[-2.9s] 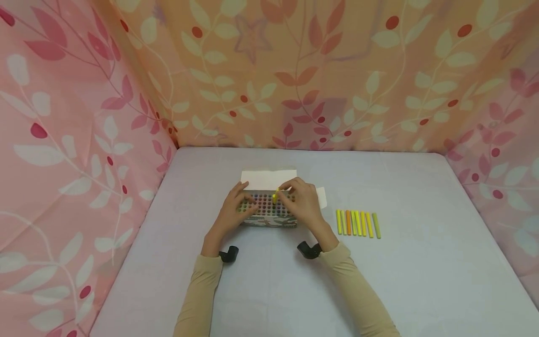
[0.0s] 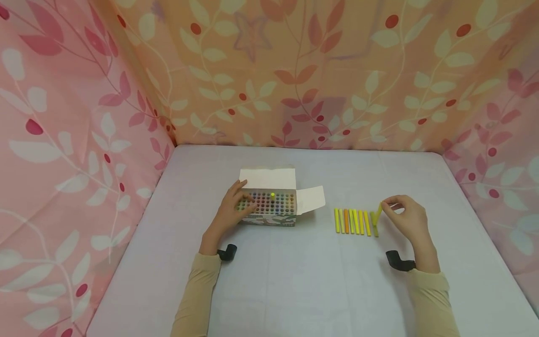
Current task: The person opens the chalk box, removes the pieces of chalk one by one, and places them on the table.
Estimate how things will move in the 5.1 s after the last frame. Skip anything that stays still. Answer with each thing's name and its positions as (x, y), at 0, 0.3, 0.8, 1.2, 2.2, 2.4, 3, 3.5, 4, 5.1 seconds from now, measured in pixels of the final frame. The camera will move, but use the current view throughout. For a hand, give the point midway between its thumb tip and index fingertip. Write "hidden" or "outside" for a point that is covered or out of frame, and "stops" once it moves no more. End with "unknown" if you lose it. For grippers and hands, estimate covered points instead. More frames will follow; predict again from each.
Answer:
right hand: (385, 204) (390, 210) (385, 212) (381, 213) (380, 214) (381, 214) (381, 207) (368, 193) (345, 185) (290, 190)

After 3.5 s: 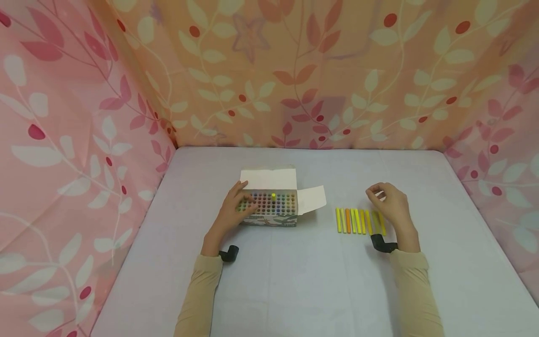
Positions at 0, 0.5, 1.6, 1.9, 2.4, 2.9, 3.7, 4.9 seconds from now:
yellow chalk stick: (273, 198) (273, 198) (273, 198) (273, 198) (273, 198) (273, 196) (274, 194) (291, 185)
right hand: (369, 192) (345, 185) (291, 190) (280, 194) (273, 197) (273, 196) (272, 193) (294, 179)

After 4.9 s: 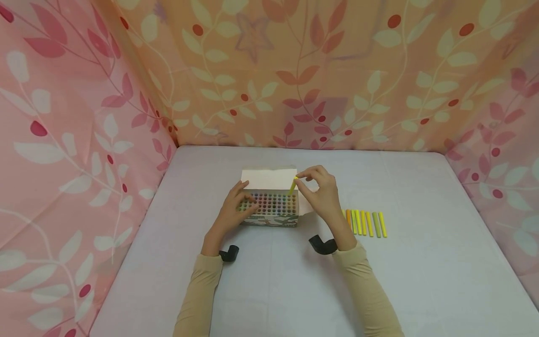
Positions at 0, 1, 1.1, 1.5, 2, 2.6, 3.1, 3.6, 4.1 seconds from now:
yellow chalk stick: (293, 185) (342, 182) (345, 183) (358, 185) (370, 194) (387, 208) (393, 222) (391, 225) (390, 225)
right hand: (296, 180) (350, 175) (354, 176) (367, 179) (381, 186) (396, 198) (400, 211) (394, 211) (390, 212)

